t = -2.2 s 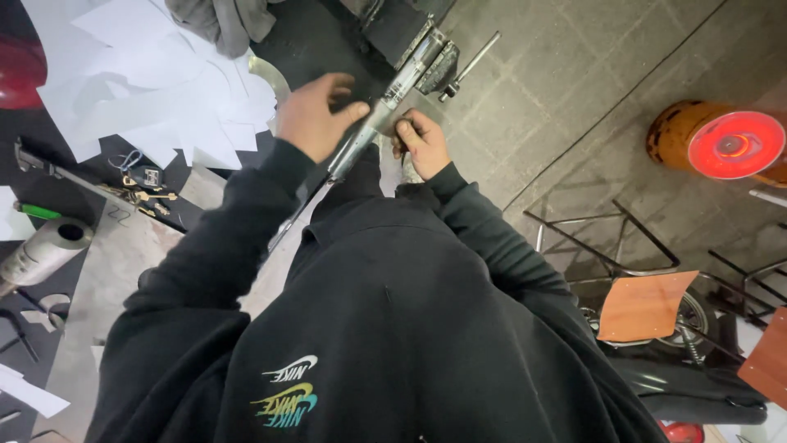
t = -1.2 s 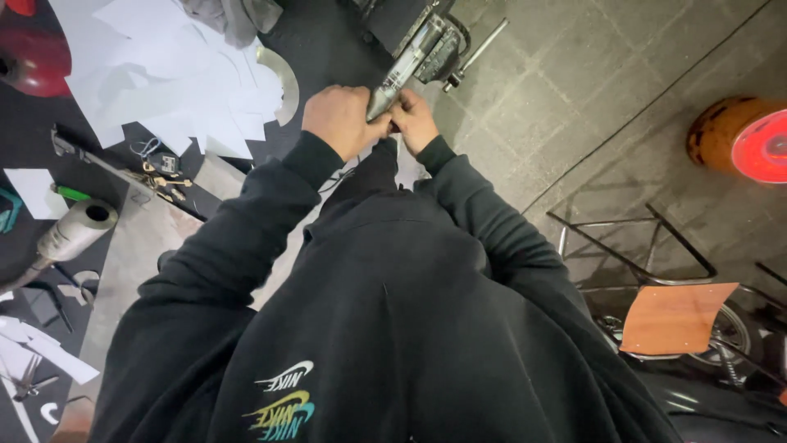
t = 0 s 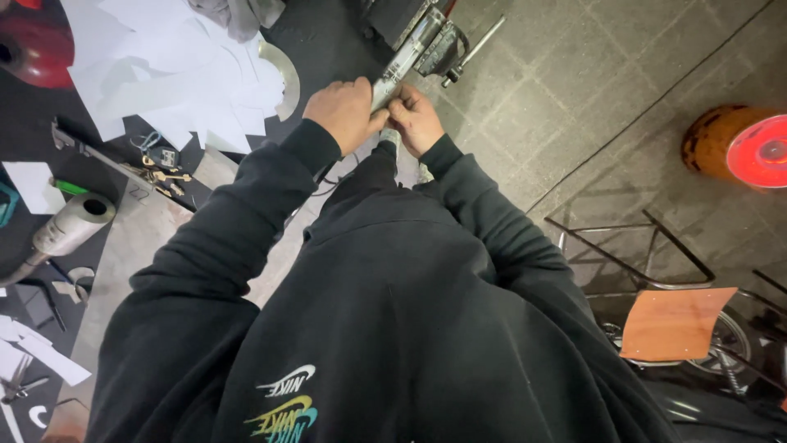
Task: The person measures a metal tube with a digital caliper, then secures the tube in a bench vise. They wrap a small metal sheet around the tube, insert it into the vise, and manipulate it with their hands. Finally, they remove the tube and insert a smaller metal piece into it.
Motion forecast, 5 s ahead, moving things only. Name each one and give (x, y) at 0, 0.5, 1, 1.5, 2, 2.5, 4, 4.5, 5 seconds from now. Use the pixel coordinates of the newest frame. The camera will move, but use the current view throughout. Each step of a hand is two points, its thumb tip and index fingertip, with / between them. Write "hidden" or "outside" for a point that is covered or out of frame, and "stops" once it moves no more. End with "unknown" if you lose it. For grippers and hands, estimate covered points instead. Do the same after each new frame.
small sheet metal strip: (382, 98) (383, 108) (378, 101) (381, 101) (381, 97) (371, 111) stops
left hand: (386, 116)/(359, 100) (392, 127)/(357, 101) (392, 122)/(364, 105) (394, 123)/(387, 114) (383, 125)/(386, 121) (388, 133)/(371, 96) (375, 137)/(380, 87) (379, 130)/(378, 96) (376, 130)/(376, 97)

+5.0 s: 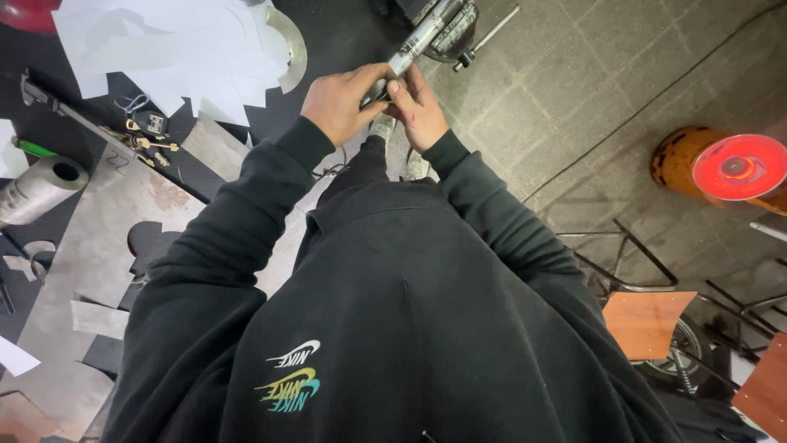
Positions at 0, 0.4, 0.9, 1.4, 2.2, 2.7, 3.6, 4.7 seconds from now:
small sheet metal strip: (376, 91) (370, 87) (371, 84) (371, 81) (379, 74) (384, 80) (314, 168) (363, 169)
left hand: (384, 104)/(389, 70) (382, 99)/(366, 50) (382, 89)/(372, 63) (380, 82)/(374, 65) (389, 81)/(374, 70) (391, 88)/(372, 82) (298, 172)/(303, 149) (346, 176)/(359, 168)
right hand: (393, 84)/(390, 59) (392, 82)/(384, 65) (396, 76)/(379, 69) (393, 68)/(381, 66) (396, 58)/(388, 59) (401, 57)/(399, 47) (334, 172)/(323, 156) (371, 192)/(372, 177)

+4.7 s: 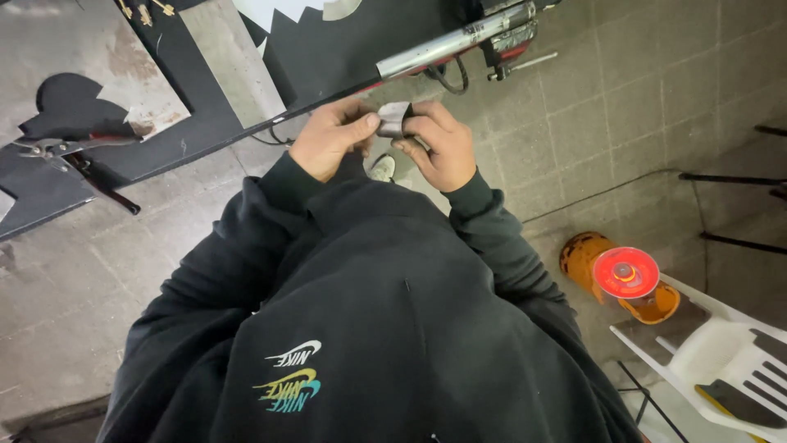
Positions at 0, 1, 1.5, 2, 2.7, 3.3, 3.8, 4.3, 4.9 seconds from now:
small sheet metal strip: (393, 119) (399, 123) (406, 114) (402, 99) (414, 76) (400, 69) (404, 63) (410, 59) (414, 62)
left hand: (374, 118)/(382, 121) (387, 113)/(395, 126) (393, 113)/(402, 118) (399, 110)/(398, 113) (417, 92)/(403, 43) (405, 85)/(404, 27) (396, 82)/(381, 53) (414, 74)/(396, 45) (416, 72)/(404, 55)
right hand: (393, 144)/(404, 127) (400, 150)/(407, 124) (402, 137)/(415, 123) (408, 120)/(407, 112) (431, 87)/(429, 81) (417, 75)/(427, 65) (416, 72)/(415, 64) (429, 65)/(421, 56) (429, 49)/(415, 68)

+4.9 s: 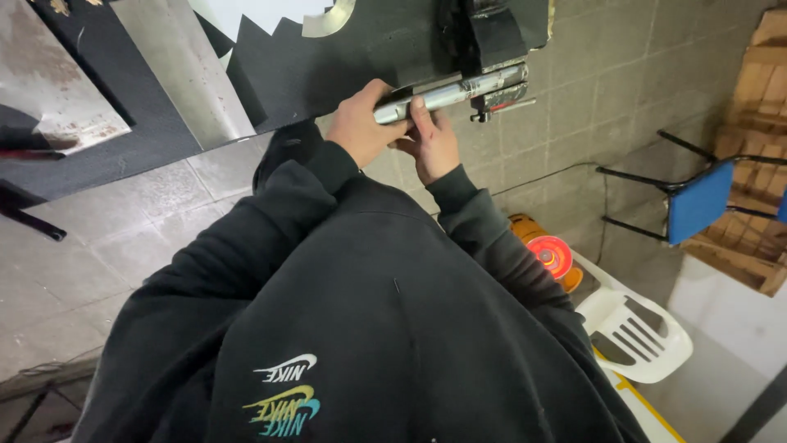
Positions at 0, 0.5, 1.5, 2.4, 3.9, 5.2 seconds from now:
left hand: (406, 121)/(393, 97) (409, 125)/(394, 101) (403, 108)/(400, 116) (407, 108)/(401, 106) (406, 105)/(401, 113) (406, 106)/(400, 107)
right hand: (421, 98)/(401, 106) (423, 98)/(405, 104) (423, 99)/(415, 107) stops

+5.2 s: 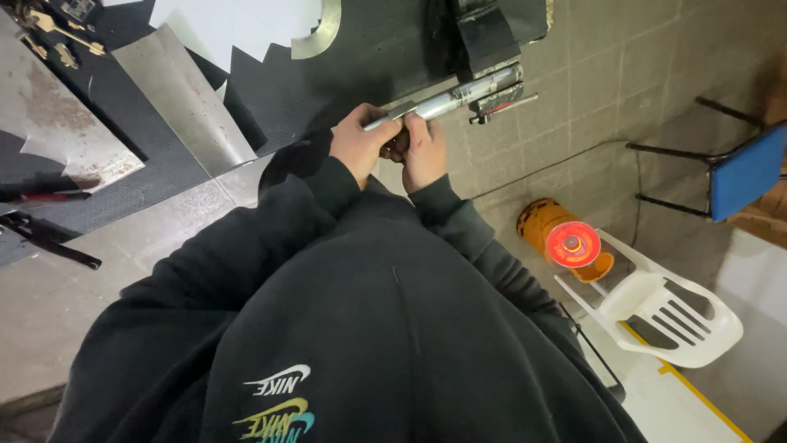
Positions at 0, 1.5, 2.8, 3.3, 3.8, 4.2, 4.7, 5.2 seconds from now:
small sheet metal strip: (402, 112) (339, 201) (345, 219) (350, 215) (380, 176) (368, 154) (361, 137) (387, 116)
left hand: (396, 123)/(392, 123) (328, 221)/(338, 183) (352, 233)/(327, 212) (358, 236)/(325, 214) (343, 190)/(334, 156) (366, 168)/(355, 146) (359, 155)/(346, 128) (395, 138)/(381, 106)
right hand: (413, 113)/(405, 123) (355, 212)/(331, 197) (380, 201)/(348, 209) (389, 199)/(360, 207) (394, 178)/(386, 185) (382, 161)/(384, 162) (376, 149)/(375, 131) (408, 117)/(391, 132)

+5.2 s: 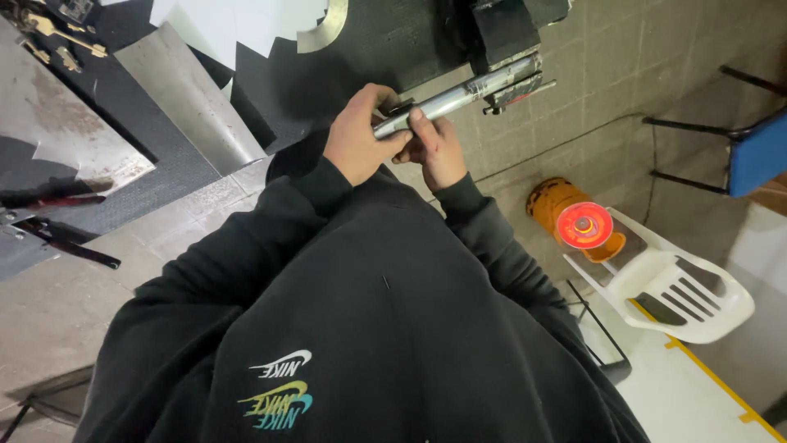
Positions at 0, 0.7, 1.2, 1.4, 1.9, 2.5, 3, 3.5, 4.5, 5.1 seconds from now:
small sheet metal strip: (398, 110) (404, 112) (407, 109) (405, 108) (413, 110) (416, 116) (413, 104) (418, 104) (416, 112) (382, 138)
left hand: (407, 134)/(392, 100) (408, 138)/(390, 122) (406, 129)/(400, 120) (396, 123)/(405, 134) (409, 128)/(405, 124) (410, 129)/(404, 124) (411, 118)/(404, 106) (419, 124)/(401, 98) (414, 131)/(398, 110) (390, 167)/(404, 112)
right hand: (420, 110)/(402, 124) (419, 118)/(409, 131) (420, 116)/(413, 128) (421, 111)/(410, 125) (427, 122)/(410, 119) (428, 122)/(416, 122) (431, 106)/(415, 108) (436, 110)/(420, 117) (430, 118)/(413, 115) (406, 131)/(384, 123)

